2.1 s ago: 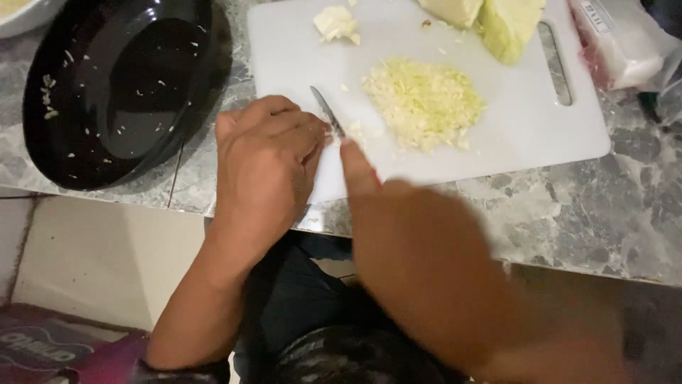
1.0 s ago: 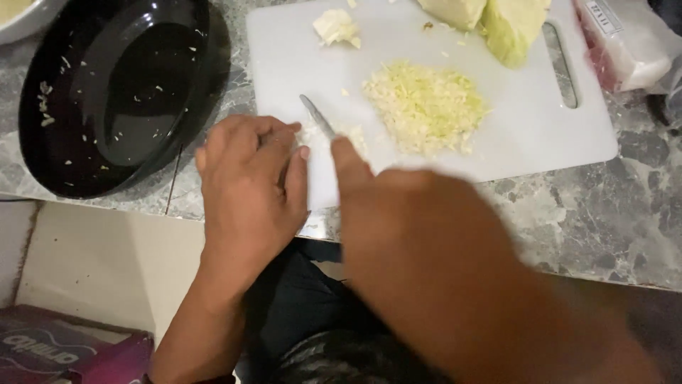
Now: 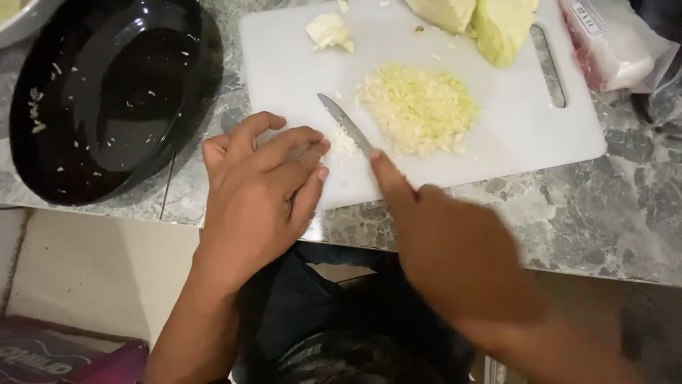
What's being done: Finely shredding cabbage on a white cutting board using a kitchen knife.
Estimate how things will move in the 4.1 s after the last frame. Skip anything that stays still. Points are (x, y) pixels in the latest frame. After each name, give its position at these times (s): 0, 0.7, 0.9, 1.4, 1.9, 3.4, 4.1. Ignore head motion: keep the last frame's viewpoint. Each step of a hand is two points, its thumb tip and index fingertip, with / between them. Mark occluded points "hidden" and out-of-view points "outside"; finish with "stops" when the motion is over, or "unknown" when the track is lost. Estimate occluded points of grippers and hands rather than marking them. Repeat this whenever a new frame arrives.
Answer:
red-handled kitchen knife: (369, 153) (378, 126) (379, 155) (391, 150) (399, 157) (391, 174) (416, 223)
left hand: (321, 166)/(329, 155) (328, 153)/(325, 156) (327, 152)/(327, 152) (315, 157)/(329, 141) (375, 206)/(380, 137) (387, 220)/(392, 140) (326, 164)/(348, 97)
right hand: (417, 225)/(378, 156) (478, 184)/(386, 121) (426, 208)/(388, 163) (441, 209)/(401, 157) (429, 197)/(411, 145) (439, 206)/(408, 179) (444, 279)/(409, 226)

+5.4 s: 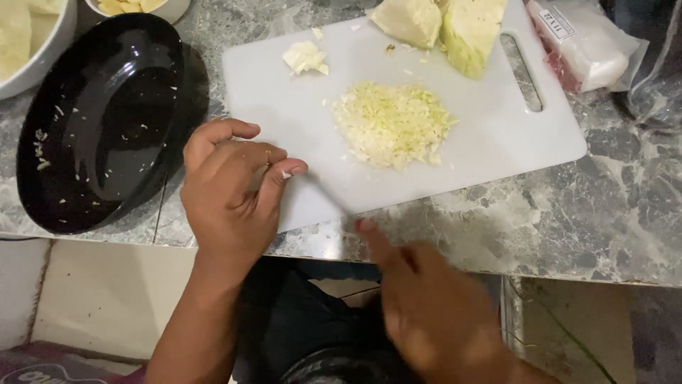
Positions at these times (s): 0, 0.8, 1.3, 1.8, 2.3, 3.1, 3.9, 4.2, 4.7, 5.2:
red-handled kitchen knife: (352, 217) (498, 134) (475, 142) (480, 130) (479, 157) (462, 170) (447, 170) (454, 175) (477, 162) (461, 172)
left hand: (299, 158)/(277, 167) (382, 106)/(353, 89) (371, 104)/(357, 54) (372, 133)/(388, 30) (339, 134)/(367, 12) (358, 161)/(381, 13) (333, 140)/(381, 30) (335, 132)/(384, 30) (336, 134)/(387, 32) (337, 154)/(406, 67)
right hand: (391, 293)/(363, 225) (544, 175)/(539, 122) (528, 167)/(508, 143) (532, 167)/(523, 126) (503, 212)/(509, 165) (488, 221)/(490, 170) (467, 218)/(476, 174) (471, 226)/(480, 181) (486, 218)/(501, 174) (481, 221)/(488, 176)

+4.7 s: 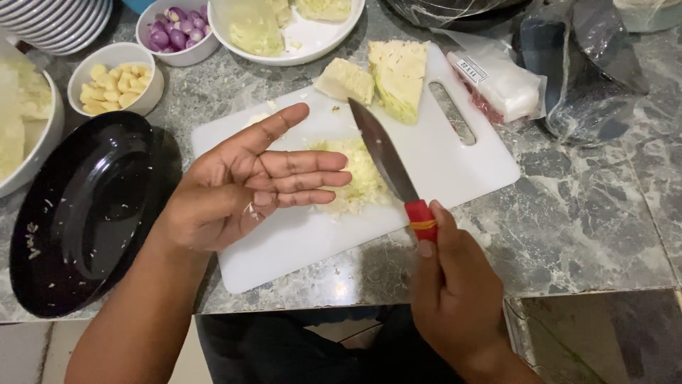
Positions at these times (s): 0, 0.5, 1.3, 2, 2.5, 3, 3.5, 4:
red-handled kitchen knife: (412, 199) (398, 211) (366, 223) (410, 203) (386, 219) (362, 266) (357, 254) (378, 244)
left hand: (273, 198)/(305, 110) (275, 215)/(321, 137) (330, 229)/(332, 135) (340, 219)/(348, 147) (338, 226)/(346, 146) (312, 177)/(306, 119) (302, 179)/(332, 128) (296, 189)/(314, 111)
right hand: (428, 248)/(435, 207) (422, 253)/(422, 211) (403, 248)/(382, 232) (427, 224)/(455, 253) (422, 258)/(413, 221) (406, 302)/(397, 263) (398, 292)/(390, 255) (415, 275)/(397, 241)

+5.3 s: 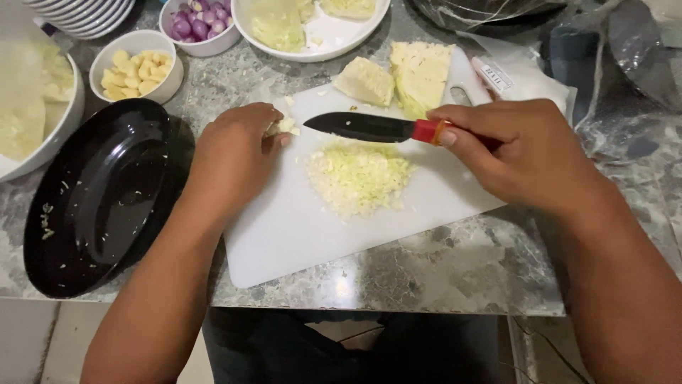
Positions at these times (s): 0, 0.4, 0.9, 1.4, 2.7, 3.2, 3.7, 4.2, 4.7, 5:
red-handled kitchen knife: (413, 130) (418, 137) (404, 133) (339, 246) (313, 234) (301, 223) (293, 234) (301, 238) (304, 228) (300, 238)
small white cabbage chunk: (283, 126) (284, 121) (270, 223) (264, 226) (262, 220) (260, 218) (258, 216) (261, 218) stops
left hand: (278, 137)/(262, 147) (274, 128)/(262, 144) (272, 237)/(269, 225) (269, 237)/(269, 224) (265, 235)/(268, 219) (263, 230)/(266, 225) (266, 229)/(269, 226) (270, 235)/(270, 222) (269, 234)/(270, 223) (275, 238)/(268, 226)
right hand: (445, 135)/(434, 114) (449, 144)/(439, 124) (438, 150)/(426, 121) (384, 311)/(351, 256) (358, 306)/(322, 240) (352, 282)/(308, 222) (334, 298)/(298, 243) (347, 300)/(311, 245) (358, 292)/(311, 234) (348, 302)/(309, 246)

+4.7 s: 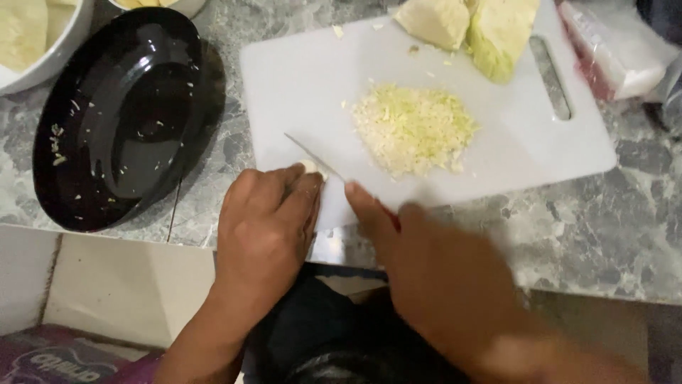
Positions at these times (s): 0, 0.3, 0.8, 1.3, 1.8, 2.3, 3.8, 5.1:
red-handled kitchen knife: (347, 183) (340, 194) (347, 179) (340, 174) (327, 184) (334, 187) (331, 181) (327, 179)
left hand: (313, 187)/(316, 174) (318, 191)/(313, 177) (319, 188)/(315, 177) (316, 187)/(312, 178) (316, 184)/(311, 178) (316, 189)/(311, 180) (281, 201)/(304, 180) (288, 192)/(304, 179)
right hand: (402, 256)/(354, 191) (388, 266)/(350, 204) (401, 246)/(355, 184) (396, 243)/(346, 172) (356, 252)/(334, 190) (372, 264)/(341, 196) (369, 287)/(338, 188) (389, 249)/(336, 184)

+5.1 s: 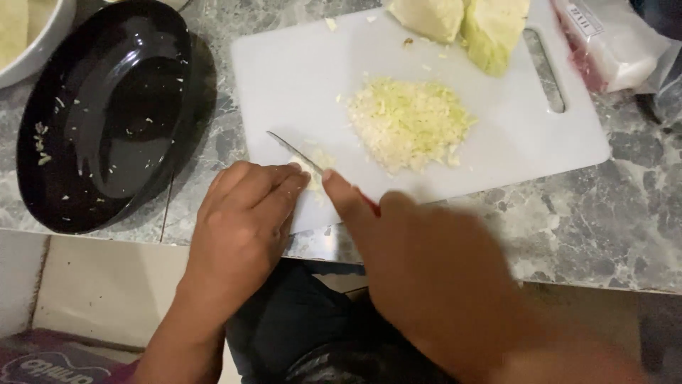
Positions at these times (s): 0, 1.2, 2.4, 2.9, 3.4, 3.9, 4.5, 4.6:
red-handled kitchen knife: (326, 175) (334, 182) (341, 177) (324, 177) (339, 187) (327, 179) (335, 181) (323, 179)
left hand: (287, 189)/(303, 175) (305, 180)/(305, 177) (301, 188)/(302, 175) (301, 180)/(300, 182) (299, 180)/(297, 180) (273, 186)/(295, 177) (283, 175)/(287, 181) (287, 171)/(295, 176)
right hand: (390, 245)/(336, 180) (384, 252)/(343, 187) (403, 232)/(349, 177) (392, 240)/(333, 182) (406, 244)/(347, 193) (391, 259)/(336, 180) (408, 238)/(346, 182) (396, 242)/(332, 179)

